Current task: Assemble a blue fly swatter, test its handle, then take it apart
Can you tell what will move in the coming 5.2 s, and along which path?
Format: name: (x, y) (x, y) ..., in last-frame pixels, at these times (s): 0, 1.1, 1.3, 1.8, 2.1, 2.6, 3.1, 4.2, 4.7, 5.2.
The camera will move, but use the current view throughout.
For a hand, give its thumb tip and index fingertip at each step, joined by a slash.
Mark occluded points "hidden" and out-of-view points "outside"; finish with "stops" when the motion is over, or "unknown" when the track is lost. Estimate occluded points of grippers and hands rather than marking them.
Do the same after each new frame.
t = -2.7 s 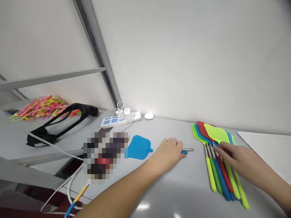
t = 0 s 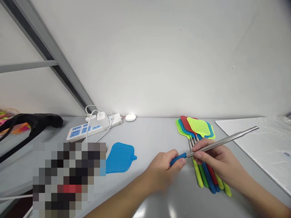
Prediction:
telescopic metal rod: (223, 141) (220, 150) (219, 151) (210, 147) (203, 152) (189, 154) (185, 159) (192, 156) (195, 163) (184, 160)
blue handle grip: (176, 160) (178, 162) (180, 163) (176, 160) (173, 161) (162, 148) (166, 153) (179, 154) (223, 182) (216, 172)
left hand: (185, 160)/(175, 168) (185, 164)/(180, 168) (188, 168)/(182, 169) (185, 162)/(180, 165) (158, 139)/(169, 147) (144, 131)/(156, 140) (152, 137)/(167, 145) (173, 152)/(177, 154) (211, 204)/(202, 206) (145, 133)/(143, 140)
right hand: (195, 151)/(194, 152) (189, 157)/(189, 156) (186, 162)/(187, 161) unknown

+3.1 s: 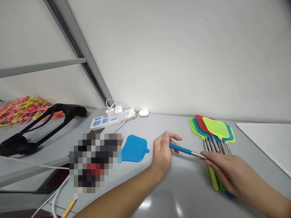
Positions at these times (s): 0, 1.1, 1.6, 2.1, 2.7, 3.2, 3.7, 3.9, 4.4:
blue mesh swatter head: (134, 148) (134, 148) (134, 148) (134, 148) (147, 154) (174, 175) (183, 186) (183, 187) (180, 186)
telescopic metal rod: (200, 156) (208, 155) (211, 162) (199, 158) (187, 154) (195, 152) (202, 150) (203, 152) (202, 154)
blue handle grip: (179, 148) (193, 151) (245, 186) (237, 174) (229, 162) (232, 152) (241, 146) (240, 148) (236, 146)
left hand: (166, 131)/(181, 141) (188, 148)/(191, 151) (229, 204)/(218, 205) (158, 127)/(156, 134) (159, 162)/(161, 145) (183, 159)/(175, 155) (189, 159)/(183, 159) (194, 185)/(182, 162) (190, 160)/(185, 160)
right hand: (209, 163)/(199, 159) (212, 163)/(203, 154) (220, 166)/(209, 159) unknown

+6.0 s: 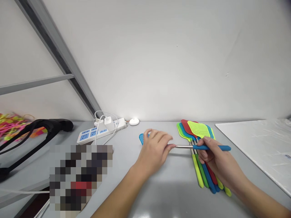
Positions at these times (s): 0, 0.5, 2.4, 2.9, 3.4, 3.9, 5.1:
blue mesh swatter head: (145, 138) (152, 130) (146, 149) (151, 146) (156, 147) (141, 143) (94, 164)
telescopic metal rod: (184, 147) (178, 139) (177, 158) (180, 162) (184, 159) (174, 149) (153, 159)
blue handle grip: (212, 148) (210, 152) hidden hidden hidden hidden (221, 155)
left hand: (172, 144)/(171, 141) (134, 126)/(146, 126) (162, 147)/(168, 159) (173, 151)/(174, 163) (180, 152)/(179, 168) (164, 142)/(161, 156) (173, 148)/(172, 166)
right hand: (205, 138)/(199, 145) (202, 149)/(195, 147) unknown

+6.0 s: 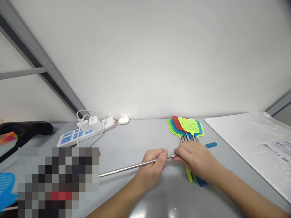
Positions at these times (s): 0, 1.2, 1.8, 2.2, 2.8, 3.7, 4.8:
blue mesh swatter head: (5, 189) hidden outside (1, 151) (80, 139) (132, 144) (186, 121)
telescopic metal rod: (123, 169) (101, 142) (111, 137) (115, 147) (152, 133) (162, 157) (192, 135)
blue handle grip: (208, 146) hidden (200, 127) (204, 128) (209, 131) hidden hidden
left hand: (166, 149)/(159, 166) (143, 129)/(137, 146) (121, 126)/(123, 140) (148, 135)/(149, 153) (100, 126)/(111, 129) (148, 144)/(165, 150) (173, 153)/(173, 168)
right hand: (175, 155)/(180, 157) (186, 135)/(188, 136) (200, 129)/(198, 127) (178, 147)/(180, 147) (199, 130)/(210, 136) (163, 162)/(172, 172) (190, 137)/(191, 134)

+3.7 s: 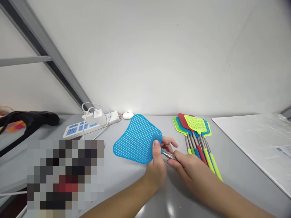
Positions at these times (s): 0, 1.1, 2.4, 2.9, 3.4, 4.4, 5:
blue mesh swatter head: (138, 140) (194, 119) (120, 141) (119, 134) (119, 134) (127, 124) (127, 129)
telescopic metal rod: (169, 155) (200, 134) hidden hidden (145, 130) (147, 124) hidden
blue handle grip: hidden hidden hidden hidden (159, 127) (162, 122) (168, 128)
bunch of colorful fly swatters: (197, 144) (197, 144) (128, 149) (143, 138) (145, 137) (145, 132) (145, 138)
left hand: (154, 141)/(172, 148) (180, 152)/(179, 167) (160, 141)/(158, 133) (150, 140)/(147, 123) (155, 142)/(150, 125) (169, 152)/(164, 150) (172, 138)/(161, 126)
right hand: (170, 160)/(178, 171) (197, 136)/(198, 133) (158, 151)/(150, 146) (152, 140)/(148, 137) (159, 141)/(155, 124) (171, 155)/(169, 156) (177, 148)/(175, 152)

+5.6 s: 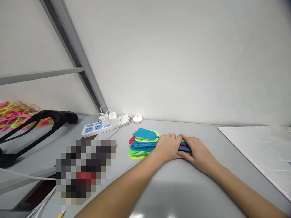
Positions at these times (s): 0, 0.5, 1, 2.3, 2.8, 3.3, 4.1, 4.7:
blue mesh swatter head: (145, 134) (141, 133) (140, 136) (141, 129) (167, 98) (162, 103) (151, 131) (160, 139)
telescopic metal rod: hidden hidden hidden hidden (181, 120) (180, 122) (176, 141) (187, 146)
blue handle grip: hidden hidden hidden (184, 136) (190, 131) (189, 132) (194, 148) hidden
bunch of colorful fly swatters: (158, 146) (154, 141) (155, 140) (154, 142) (160, 141) (161, 134) (165, 132) (165, 132)
left hand: (186, 153)/(179, 140) (181, 143)/(173, 133) (183, 145)/(175, 133) (183, 141)/(180, 128) (179, 152)/(170, 130) (175, 143)/(165, 129) (144, 129)/(150, 126) (156, 138)/(164, 149)
right hand: (180, 151)/(179, 138) (176, 141)/(173, 136) (178, 138)/(177, 136) (183, 136)/(180, 136) (193, 130)/(188, 134) (192, 131)/(189, 137) (189, 147)/(189, 151) (195, 151)/(193, 153)

